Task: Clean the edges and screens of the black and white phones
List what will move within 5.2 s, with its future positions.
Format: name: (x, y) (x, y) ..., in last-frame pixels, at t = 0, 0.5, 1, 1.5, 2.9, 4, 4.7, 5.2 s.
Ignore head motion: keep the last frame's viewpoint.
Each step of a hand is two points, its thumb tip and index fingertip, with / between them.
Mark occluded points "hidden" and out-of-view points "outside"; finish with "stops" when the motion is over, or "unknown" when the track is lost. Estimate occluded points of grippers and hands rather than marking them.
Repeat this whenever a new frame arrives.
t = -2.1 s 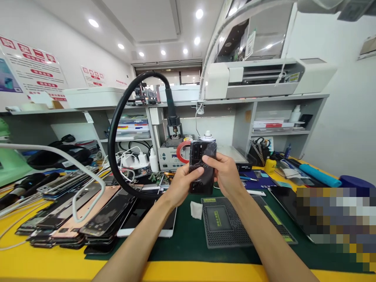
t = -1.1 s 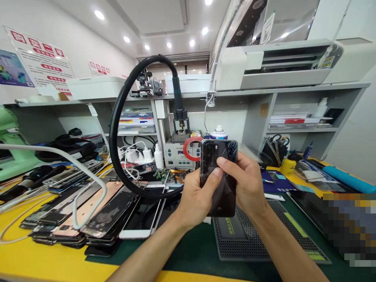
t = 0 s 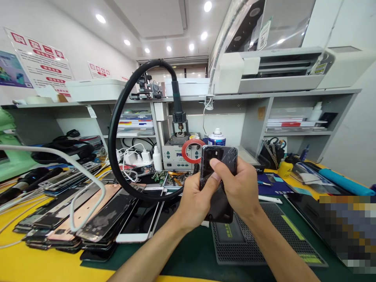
black smartphone: (219, 183) (219, 184) (219, 183) (218, 181) (201, 172) (203, 173) (204, 174) (203, 171)
small white cleaning cloth: (205, 224) (205, 224) (205, 224) (205, 224) (217, 163) (192, 174) (200, 164) (194, 177)
left hand: (219, 172)/(211, 190) (219, 173)/(212, 190) (219, 173)/(214, 189) (221, 172)/(223, 182) (187, 154)/(212, 159) (188, 155)/(208, 153) (188, 155)/(208, 156) (184, 154)/(208, 157)
right hand: (214, 160)/(216, 168) (215, 159)/(217, 169) (218, 159)/(219, 169) (217, 158)/(221, 169) (217, 166)/(221, 168) (195, 172)/(199, 166) (202, 163)/(204, 172) (198, 175)/(202, 171)

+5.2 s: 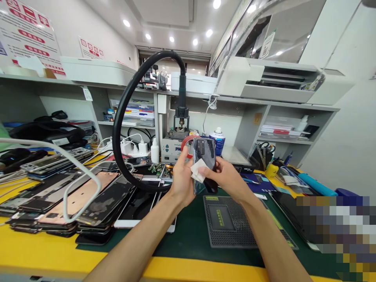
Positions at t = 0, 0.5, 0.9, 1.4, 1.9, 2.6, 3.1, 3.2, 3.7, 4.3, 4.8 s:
black smartphone: (205, 165) (203, 162) (204, 164) (204, 165) (205, 167) (185, 160) stops
small white cleaning cloth: (199, 170) (200, 181) (200, 173) (204, 163) (206, 160) (208, 218) stops
left hand: (188, 148)/(210, 152) (195, 150)/(211, 149) (195, 151)/(209, 149) (194, 151)/(210, 149) (195, 152)/(213, 153) (173, 149)/(192, 151) stops
right hand: (201, 168)/(204, 165) (201, 181)/(202, 162) (203, 169)/(202, 164) (206, 162)/(202, 163) (208, 159)/(205, 167) (201, 161)/(197, 163) (190, 187)/(190, 162) (189, 187)/(190, 163) (190, 186)/(191, 161) stops

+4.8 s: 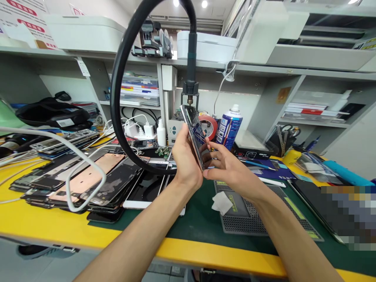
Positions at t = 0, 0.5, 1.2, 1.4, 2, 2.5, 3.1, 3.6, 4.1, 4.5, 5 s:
black smartphone: (196, 138) (196, 137) (196, 138) (196, 139) (199, 143) (212, 153) (216, 154) (228, 163) (218, 156) (219, 156) (210, 143)
small white cleaning cloth: (222, 203) (222, 203) (222, 203) (222, 203) (220, 200) (233, 150) (222, 151) (231, 142) (226, 148) (242, 143) (223, 162)
left hand: (184, 125)/(203, 130) (184, 126)/(204, 128) (184, 126)/(203, 128) (182, 125)/(201, 127) (185, 128)/(207, 129) (204, 136)/(221, 138) (209, 137)/(225, 139) (221, 143)/(242, 151) (209, 138)/(227, 141) (211, 135)/(231, 143) (209, 128)/(204, 132)
right hand: (202, 172)/(203, 141) (203, 172)/(204, 141) (202, 172)/(203, 141) (218, 172)/(213, 156) (226, 198)/(232, 201) (239, 143)/(240, 139) (223, 146)/(228, 143) (236, 135)/(234, 142) (226, 143)/(226, 153) (244, 136)/(241, 139) (221, 148)/(221, 164)

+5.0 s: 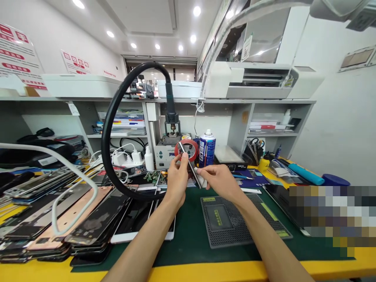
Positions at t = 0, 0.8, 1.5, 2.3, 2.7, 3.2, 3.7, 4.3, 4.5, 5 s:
black smartphone: (190, 164) (192, 159) (195, 170) (202, 165) (196, 163) (186, 155) (196, 175) (210, 173) (207, 168) (198, 169)
small white cleaning cloth: (202, 180) (202, 186) (202, 191) (211, 182) (206, 174) (200, 210) hidden hidden hidden (218, 205)
left hand: (187, 153)/(185, 155) (178, 148)/(185, 152) (193, 160)/(191, 168) (192, 158)/(205, 168) (184, 155)/(197, 162) (172, 150)/(192, 150) (181, 169)/(214, 176) (216, 173)/(212, 159) (211, 168)/(203, 157) (199, 160)/(199, 168)
right hand: (198, 169)/(201, 182) (195, 175)/(193, 174) (197, 175)/(195, 180) (208, 169)/(203, 170) (209, 157)/(199, 168) (202, 221)/(196, 220) (204, 203)/(205, 204) (201, 200)/(201, 200) (204, 202)/(209, 201) (206, 177)/(201, 181)

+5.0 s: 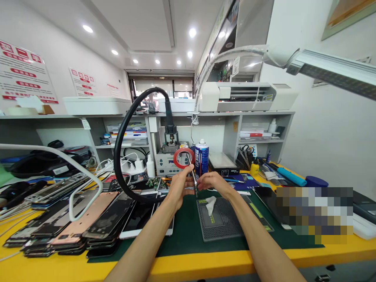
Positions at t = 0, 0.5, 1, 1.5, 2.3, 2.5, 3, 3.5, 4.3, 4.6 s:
black smartphone: (193, 174) (191, 174) (197, 175) (217, 201) (214, 184) (211, 184) (212, 176) (210, 184) stops
left hand: (193, 166)/(194, 173) (189, 163)/(190, 168) (186, 164)/(195, 170) (208, 177)/(213, 196) (204, 181)/(206, 181) (207, 193)/(213, 177) (217, 200)/(209, 166) (216, 191)/(207, 163) (218, 194)/(213, 166) (218, 191)/(210, 165)
right hand: (200, 181)/(197, 184) (180, 192)/(191, 162) (191, 181)/(197, 165) (215, 215)/(213, 189) (216, 192)/(220, 200) (212, 191)/(214, 198) (212, 186)/(213, 191) (208, 181)/(208, 186) (215, 166)/(207, 169) (214, 167)/(204, 171)

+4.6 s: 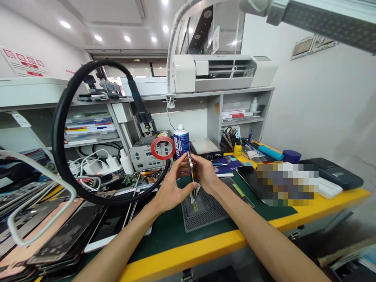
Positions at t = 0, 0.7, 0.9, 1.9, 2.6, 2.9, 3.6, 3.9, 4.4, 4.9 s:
black smartphone: (192, 172) (193, 172) (192, 172) (193, 173) (192, 173) (190, 173) (178, 168) (179, 167) (178, 171) (177, 170)
left hand: (196, 181)/(188, 153) (198, 181)/(189, 154) (198, 180)/(188, 154) (196, 179)/(187, 152) (196, 177)/(188, 151) (194, 175)/(186, 150) (178, 159)/(169, 149) (182, 165)/(172, 150) (180, 162)/(169, 148) (178, 161)/(170, 150)
right hand: (192, 155)/(182, 160) (193, 155)/(184, 159) (192, 154)/(184, 160) (192, 157)/(180, 158) (188, 161)/(181, 159) (185, 164)/(180, 156) (182, 197)/(177, 168) (181, 195)/(177, 164) (181, 199)/(176, 163) (181, 202)/(176, 164)

